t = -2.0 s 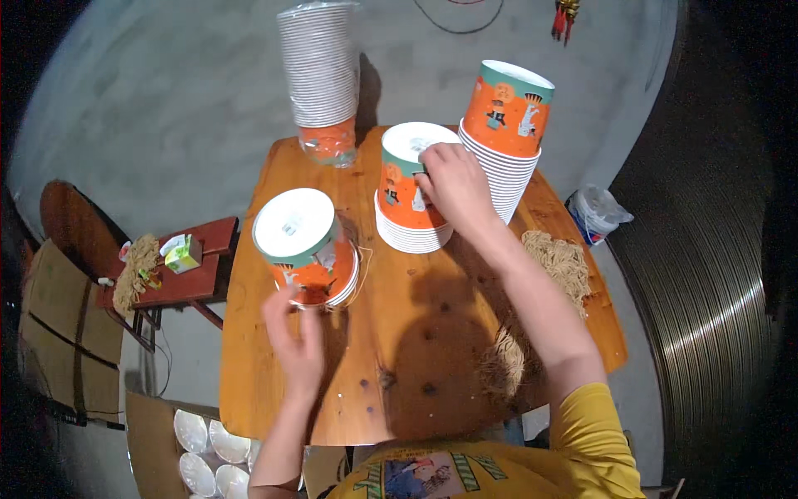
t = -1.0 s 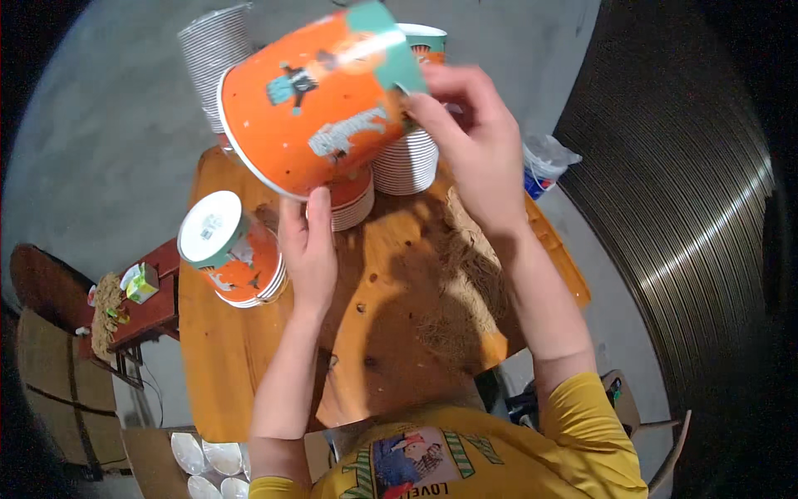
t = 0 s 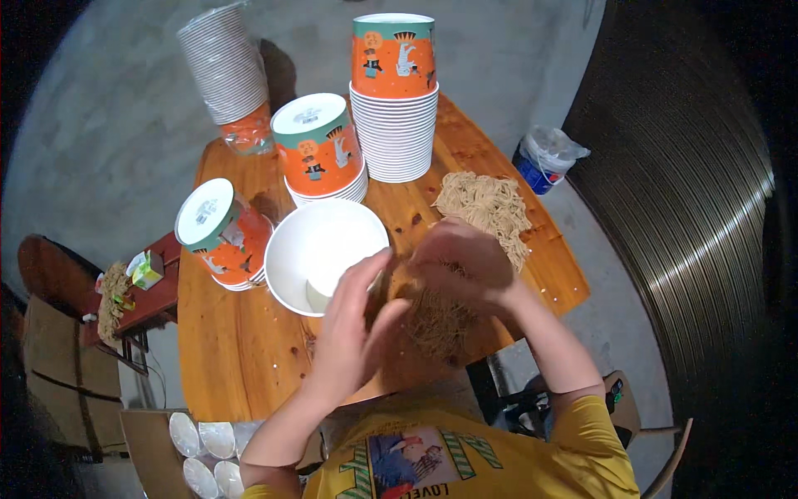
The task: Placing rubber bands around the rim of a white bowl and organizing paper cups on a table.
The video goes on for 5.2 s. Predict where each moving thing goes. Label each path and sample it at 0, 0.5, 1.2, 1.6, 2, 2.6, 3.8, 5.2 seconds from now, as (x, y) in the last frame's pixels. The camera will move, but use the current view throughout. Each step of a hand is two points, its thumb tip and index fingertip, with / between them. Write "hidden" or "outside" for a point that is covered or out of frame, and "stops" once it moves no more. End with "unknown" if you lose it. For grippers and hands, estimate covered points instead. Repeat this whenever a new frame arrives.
strand of tan twine: (407, 266) (401, 307) (379, 335) (383, 313) (376, 303) (376, 298) (380, 272) (373, 291)
left hand: (400, 305)/(386, 261) (371, 335)/(376, 337) (370, 334)/(369, 353) (351, 324)/(342, 306) (342, 307)/(344, 287) (349, 301)/(354, 279) (378, 276)/(377, 272) (374, 283)/(381, 269)
right hand: (428, 276)/(420, 258) (478, 258)/(475, 250) (386, 343)/(388, 332) (383, 320)/(389, 316) (377, 308)/(383, 307) (374, 305)/(380, 305) (391, 263)/(388, 260) (380, 298)/(379, 288)

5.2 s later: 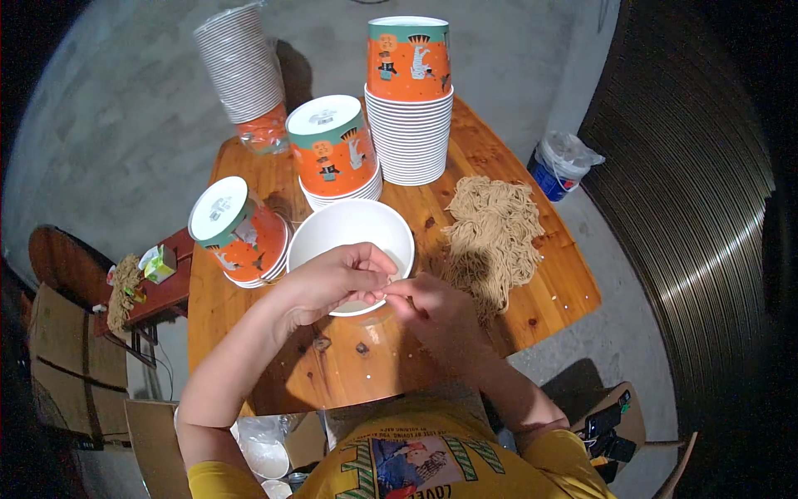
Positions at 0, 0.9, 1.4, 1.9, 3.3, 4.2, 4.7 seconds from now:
strand of tan twine: (384, 293) (388, 287) (389, 289) (390, 286) (395, 282) (400, 291) (403, 293)
left hand: (385, 285)/(393, 271) (381, 294)/(387, 280) (382, 290)/(378, 284) (383, 283)/(383, 282) (387, 281)/(387, 259) (389, 289)/(384, 286) (388, 289)/(385, 284)
right hand: (391, 300)/(390, 290) (399, 290)/(403, 289) (399, 293)/(403, 295) (397, 291)/(404, 296) (405, 286)/(407, 278) (410, 288)/(412, 289) (415, 296)/(414, 296)

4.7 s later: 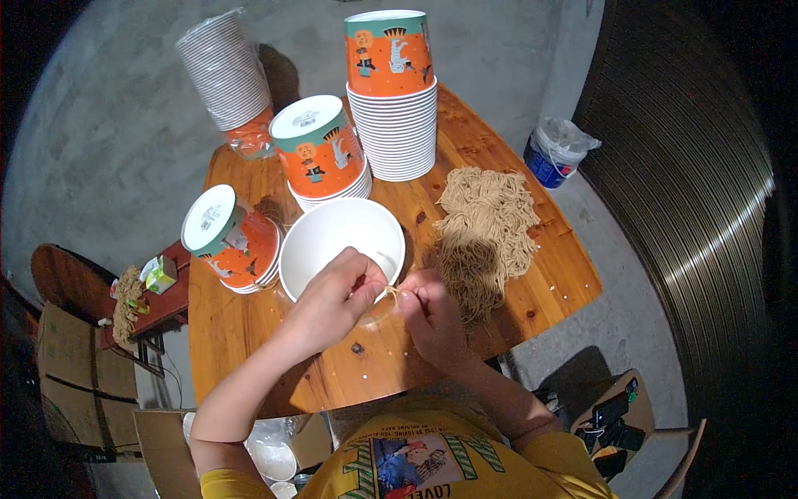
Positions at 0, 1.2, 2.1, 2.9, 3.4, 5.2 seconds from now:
strand of tan twine: (391, 292) (389, 299) (382, 313) (379, 319) (379, 316) (361, 303)
left hand: (377, 288)/(373, 283) (379, 286)/(374, 286) (370, 291)/(367, 284) (375, 320)/(386, 323) (372, 322)/(381, 321) (347, 301)/(362, 301)
right hand: (404, 294)/(403, 294) (397, 305)/(399, 310) (387, 322)/(386, 329) (387, 353)/(393, 351) (382, 350)/(389, 347) (467, 250)/(458, 236)

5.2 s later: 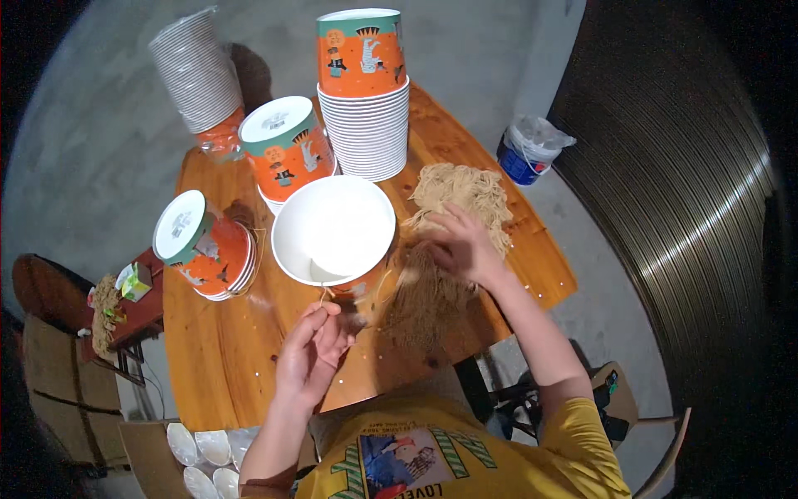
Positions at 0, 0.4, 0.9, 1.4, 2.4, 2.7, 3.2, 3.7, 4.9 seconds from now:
orange and green paper bucket with white interior: (334, 235) (335, 242) (326, 239) (334, 242) (346, 242) (331, 268) (298, 279) (305, 273) (305, 273)
strand of tan twine: (332, 309) (296, 316) (303, 328) (361, 240) (311, 232) (346, 208) (335, 259) (342, 259) (382, 274)
left hand: (317, 308)/(333, 307) (283, 318)/(292, 323) (266, 278)/(284, 272) (326, 306)/(318, 267) (358, 319)/(361, 293) (266, 303)/(267, 285) (288, 335)/(280, 310) (365, 354)/(356, 329) (351, 365)/(348, 358)
right hand: (439, 251)/(429, 237) (440, 224)/(435, 211) (324, 330)/(306, 311) (379, 228)/(377, 244) (333, 178)/(319, 203) (395, 190)/(393, 212) (380, 273)/(372, 288) (386, 281)/(375, 293) (360, 377)/(348, 338)

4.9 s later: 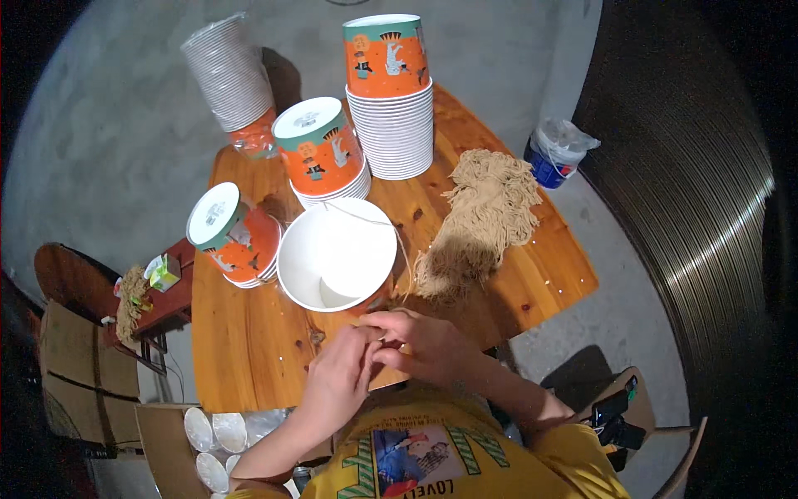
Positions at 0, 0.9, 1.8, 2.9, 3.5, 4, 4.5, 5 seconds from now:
strand of tan twine: (405, 259) (399, 253) (389, 245) (381, 241) (388, 242) (387, 241) (385, 250) (368, 257)
left hand: (372, 347)/(370, 340) (359, 318)/(357, 297) (333, 296)/(338, 280) (317, 293)/(329, 274) (331, 294)/(334, 281) (340, 303)/(351, 274) (358, 297)/(369, 284) (364, 277)/(361, 279)
right hand: (379, 358)/(371, 318) (385, 321)/(390, 317) (383, 298)/(387, 292) (379, 289)/(380, 287) (368, 303)/(369, 296) (371, 292)/(377, 292) (378, 298)/(387, 294) (392, 290)/(396, 287)

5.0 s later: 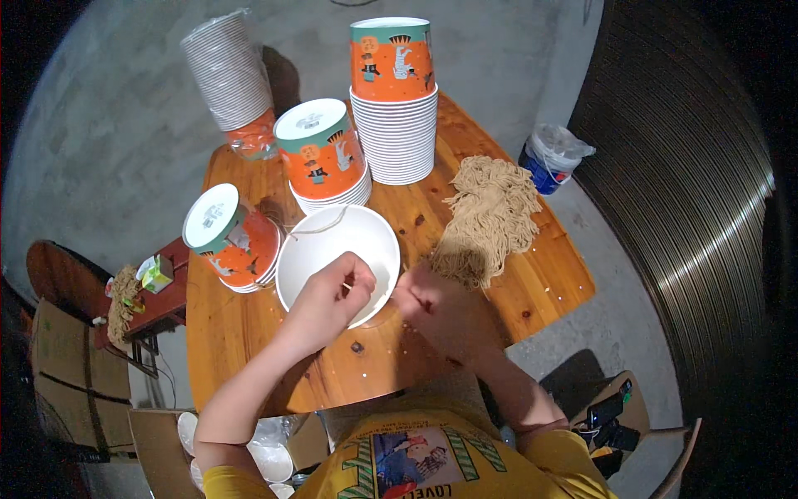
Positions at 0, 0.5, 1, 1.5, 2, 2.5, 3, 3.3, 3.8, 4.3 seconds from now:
orange and green paper bucket with white interior: (338, 263) (356, 253) stops
strand of tan twine: (374, 264) (383, 248) (385, 247) (389, 249) (390, 242) (392, 243) (385, 254) (386, 252) (391, 245) (392, 259)
left hand: (370, 285)/(367, 287) (399, 263)/(402, 261) (399, 269)/(392, 259) (402, 274)/(402, 277) (400, 272)/(403, 274) (402, 271)/(402, 270) (401, 276)/(404, 270) (399, 274)/(400, 269) (395, 274)/(392, 265) (395, 279)/(400, 256)
right hand: (398, 298)/(402, 295) (415, 259)/(416, 254) (403, 243)/(396, 237) (396, 238)/(390, 234) (419, 276)/(422, 263) (416, 281)/(424, 271) (407, 296)/(408, 286) (411, 293)/(409, 282) (411, 282)/(416, 266) (410, 275)/(414, 269)

